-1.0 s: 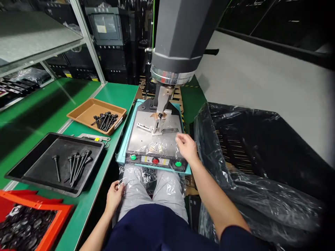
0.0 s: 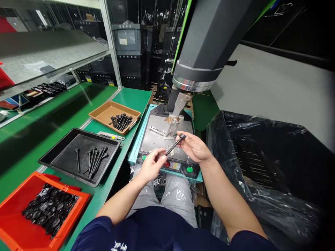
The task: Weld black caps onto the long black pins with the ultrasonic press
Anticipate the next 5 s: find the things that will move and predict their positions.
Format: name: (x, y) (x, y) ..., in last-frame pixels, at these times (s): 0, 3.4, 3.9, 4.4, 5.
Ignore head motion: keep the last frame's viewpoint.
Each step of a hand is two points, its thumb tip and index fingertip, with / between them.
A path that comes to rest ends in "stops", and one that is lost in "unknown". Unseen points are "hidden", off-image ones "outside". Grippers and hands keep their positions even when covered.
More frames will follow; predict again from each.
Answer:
round black cap: hidden hidden hidden (145, 178) (149, 171)
left hand: (165, 157)/(165, 152) (68, 199)/(67, 197) (52, 209)/(55, 203) (142, 180)/(143, 176) (147, 177)/(147, 168)

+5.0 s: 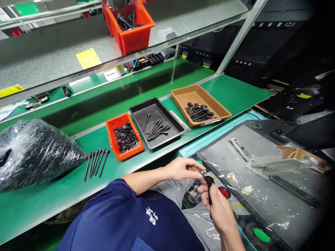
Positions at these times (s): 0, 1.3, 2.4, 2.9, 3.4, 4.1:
long black pin: (209, 190) (219, 189) (276, 185) (285, 161) (289, 160) (288, 159)
round black cap: (207, 178) (221, 184) (283, 182) (305, 154) (310, 153) (310, 153)
left hand: (206, 182)/(207, 173) (228, 193)/(225, 182) (315, 197)/(309, 187) (315, 160)/(323, 154) (325, 160)/(334, 147) (324, 158)/(320, 157)
right hand: (209, 186)/(201, 188) (232, 196)/(232, 190) (294, 191)/(280, 185) (301, 188)/(303, 183) (285, 210)/(280, 202) (309, 226)/(305, 217)

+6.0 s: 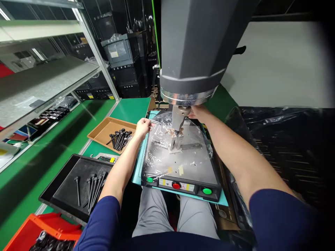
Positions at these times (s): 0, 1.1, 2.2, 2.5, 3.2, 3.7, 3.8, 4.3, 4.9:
clear plastic film sheet: (175, 132) (175, 148) (175, 148) (175, 148) (175, 148) (173, 147) (172, 146) (187, 181) (175, 187)
left hand: (151, 121)/(149, 122) (137, 190)/(137, 188) (148, 180)/(142, 176) (148, 183)/(142, 176) (148, 184)/(141, 175) (142, 172)/(135, 164) (142, 169)/(133, 161) (144, 189)/(139, 180) (141, 206)/(141, 202)

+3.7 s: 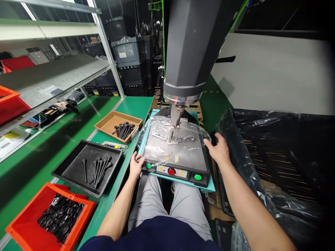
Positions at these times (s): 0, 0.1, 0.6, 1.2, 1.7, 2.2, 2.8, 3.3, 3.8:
clear plastic film sheet: (172, 137) (171, 138) (182, 168) (172, 175) (171, 182) stops
long black pin: (172, 134) (172, 134) (172, 134) (172, 134) (173, 131) (173, 132) (175, 134) (180, 143) (206, 140)
round black cap: (175, 125) (175, 125) (175, 125) (175, 125) (175, 124) (175, 124) (176, 125) (184, 131) (207, 129)
left hand: (143, 157)/(137, 152) (143, 155)/(136, 149) (144, 170)/(140, 164) (141, 185)/(140, 183) (137, 187)/(137, 190) (137, 187)/(137, 190) (136, 189)/(136, 191) (137, 188)/(138, 187) (160, 157)/(160, 157)
right hand: (204, 140)/(215, 133) (200, 135)/(207, 130) (228, 195)/(231, 196) (209, 174)/(209, 169) (174, 126)/(172, 124) (175, 124)/(173, 124) (175, 124)/(175, 124) (184, 130)/(181, 128) (208, 128)/(200, 130)

